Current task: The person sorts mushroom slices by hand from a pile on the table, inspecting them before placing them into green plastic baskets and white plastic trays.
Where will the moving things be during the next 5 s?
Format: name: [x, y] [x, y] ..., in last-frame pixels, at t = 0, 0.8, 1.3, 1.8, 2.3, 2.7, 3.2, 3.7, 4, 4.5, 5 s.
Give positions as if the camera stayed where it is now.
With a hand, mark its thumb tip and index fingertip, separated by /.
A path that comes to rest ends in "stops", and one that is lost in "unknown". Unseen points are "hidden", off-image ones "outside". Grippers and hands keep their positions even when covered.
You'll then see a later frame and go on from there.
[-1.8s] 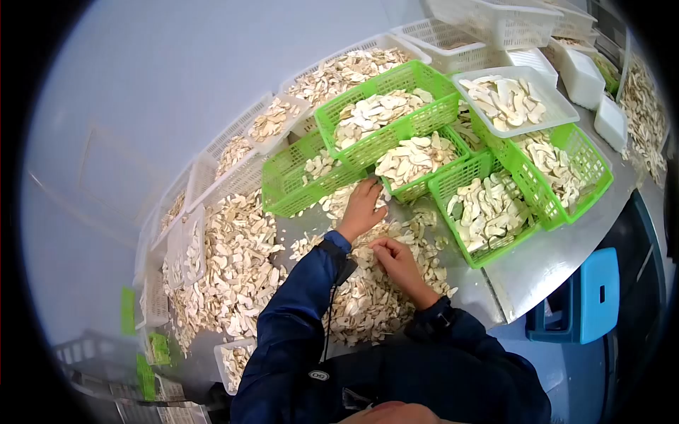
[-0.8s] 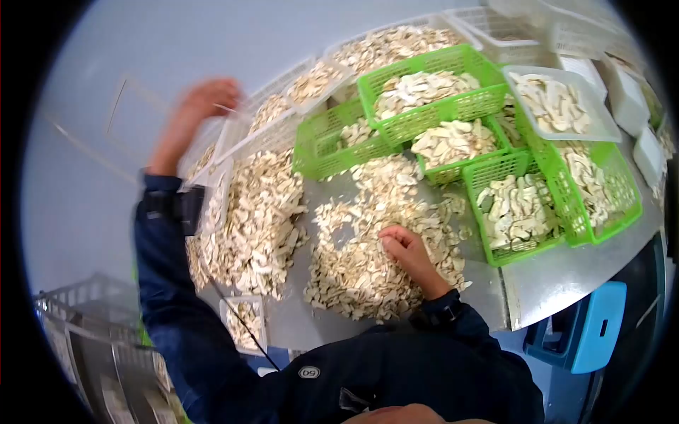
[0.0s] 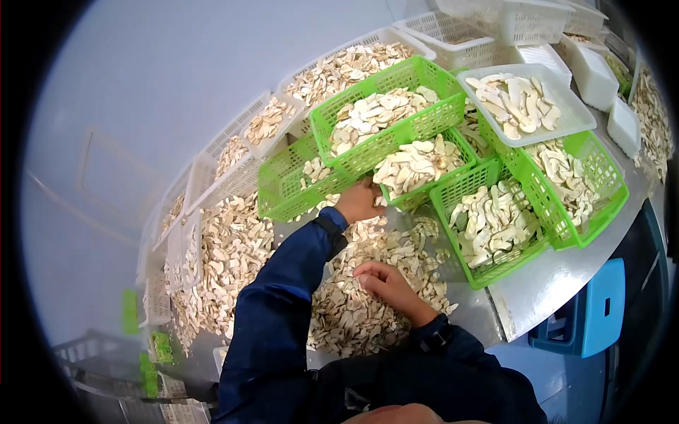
broad white mushroom slice: hidden [380, 265] [372, 256] [384, 264] [385, 266] [383, 275] [360, 245] [368, 249] stops
left hand: [386, 209]/[376, 199] [365, 233]/[357, 234] [360, 240]/[363, 238] [390, 203]/[383, 196] [355, 231]/[351, 230] [373, 277]/[375, 272] [363, 253]/[366, 246] [359, 245]/[359, 240] [365, 248]/[359, 252] [367, 252]/[366, 256] [368, 254]/[365, 257]
right hand: [361, 279]/[354, 277] [385, 251]/[374, 249] [383, 251]/[374, 249] [394, 243]/[381, 245] [392, 245]/[379, 244] [388, 248]/[373, 248] [369, 262]/[370, 254] [375, 260]/[376, 256] stops

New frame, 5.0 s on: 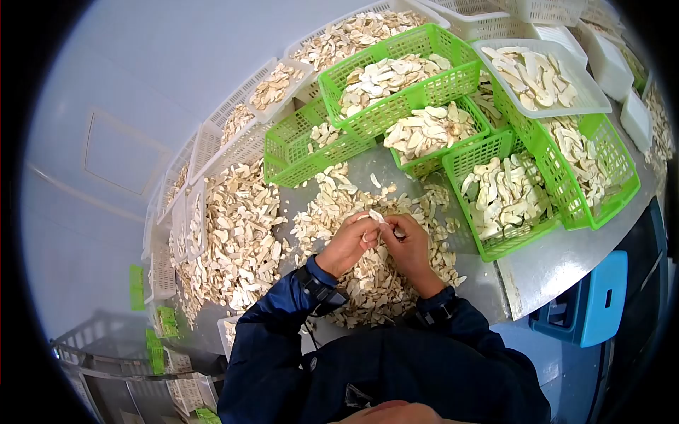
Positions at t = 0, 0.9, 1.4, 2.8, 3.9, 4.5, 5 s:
few small mushroom slices: [363, 219] [361, 219] [361, 226] [334, 186] [346, 216] [335, 242] [331, 239]
left hand: [377, 220]/[374, 222] [376, 223]/[376, 220] [377, 222]/[376, 218] [351, 190]/[351, 184] [356, 221]/[356, 214] [340, 246]/[343, 237] [339, 242]/[341, 235]
right hand: [384, 228]/[386, 221] [382, 228]/[385, 221] [381, 230]/[383, 221] [394, 219]/[389, 215] stops

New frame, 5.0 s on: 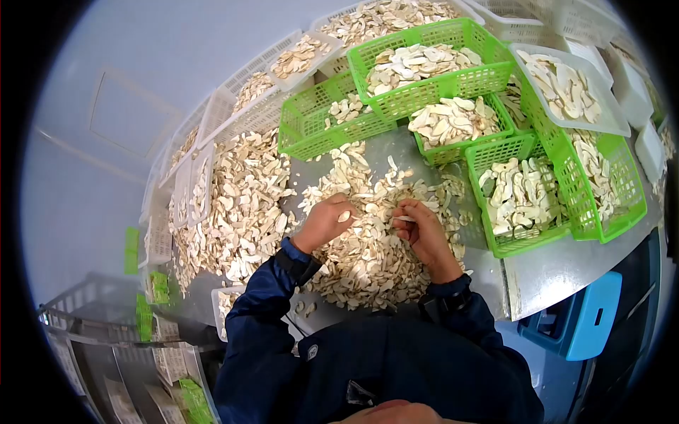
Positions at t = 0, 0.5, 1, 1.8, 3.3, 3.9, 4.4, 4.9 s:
few small mushroom slices: [344, 216] [358, 226] [352, 219] [330, 171] [328, 182] [330, 195] [326, 195] [334, 178]
handful of long mushroom slices: [404, 218] hidden hidden [396, 232] [396, 227] [381, 227] [391, 236] [399, 233]
left hand: [351, 220]/[354, 213] [367, 219]/[370, 214] [371, 227]/[372, 230] [335, 171]/[339, 162] [340, 189]/[341, 182] [345, 198]/[346, 193] [339, 197]/[341, 195] [340, 182]/[337, 174]
right hand: [408, 206]/[401, 204] [380, 230]/[379, 236] [380, 228]/[379, 232] [394, 215]/[386, 221] [396, 213]/[389, 213] [387, 222]/[376, 214] [388, 222]/[381, 223] [393, 219]/[386, 216]

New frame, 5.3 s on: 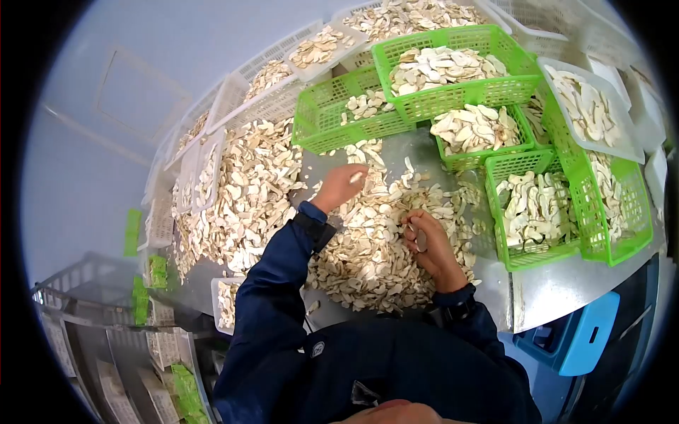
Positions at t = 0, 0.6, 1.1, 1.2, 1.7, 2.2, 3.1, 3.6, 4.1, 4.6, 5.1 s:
few small mushroom slices: [355, 177] [342, 172] [370, 187] [381, 193] [367, 209] [331, 246] hidden hidden hidden hidden hidden
handful of long mushroom slices: [419, 238] [421, 240] hidden hidden hidden [487, 182] [401, 242] [416, 235] stops
curved white mushroom slice: hidden [359, 179] [386, 200] [394, 209] hidden hidden hidden hidden hidden hidden hidden
left hand: [363, 179]/[366, 169] [355, 177]/[356, 173] [385, 198]/[386, 193] [395, 206]/[394, 202] [382, 221]/[379, 217] [349, 257]/[353, 250] [344, 173]/[347, 168] [377, 157]/[379, 151] [381, 178]/[387, 170] [378, 172]/[379, 167] [378, 189]/[376, 180]
right hand: [414, 219]/[410, 217] [415, 218]/[412, 218] [409, 220]/[404, 217] [409, 219]/[404, 216] [401, 228]/[398, 234] [498, 152]/[490, 149] [413, 218]/[394, 224] [429, 212]/[410, 213] [426, 215]/[408, 218] stops

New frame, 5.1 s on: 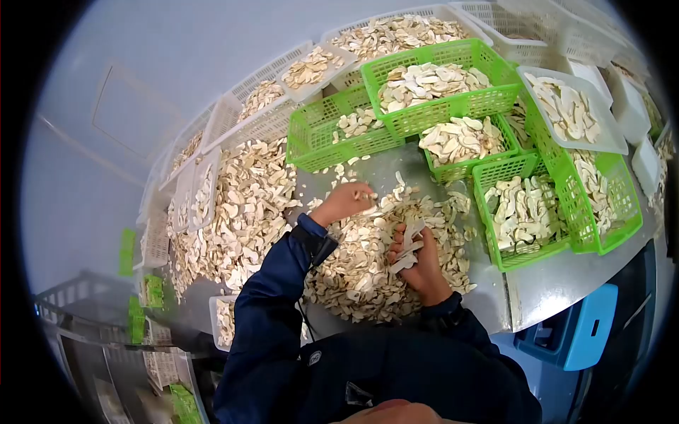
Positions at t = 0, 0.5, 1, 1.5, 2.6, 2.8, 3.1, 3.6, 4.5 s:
narrow white mushroom slices: [369, 196] [356, 197] [361, 200] [378, 216] [376, 218] [376, 219] [368, 221] hidden hidden
left hand: [371, 203]/[368, 194] [349, 186]/[358, 185] [358, 209]/[363, 189] [379, 219]/[380, 212] [373, 219]/[379, 213] [374, 219]/[378, 216] [370, 210]/[375, 213] [391, 247]/[391, 247] [389, 211]/[389, 203]

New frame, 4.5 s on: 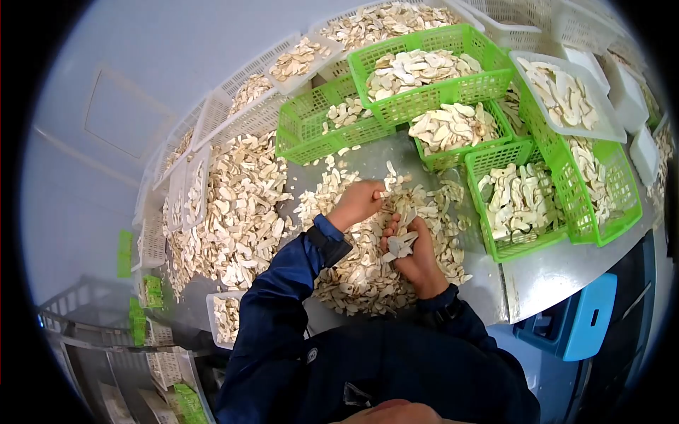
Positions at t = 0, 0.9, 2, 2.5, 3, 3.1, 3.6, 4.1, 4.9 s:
small pale mushroom slice: hidden hidden hidden hidden hidden hidden [350, 207] [343, 206] [335, 206]
left hand: [381, 201]/[380, 194] [359, 195]/[360, 196] [355, 212]/[358, 204] [339, 200]/[349, 193] [361, 214]/[376, 206] [364, 215]/[377, 207] [365, 209]/[363, 202] [346, 198]/[350, 193] [341, 189]/[347, 184]

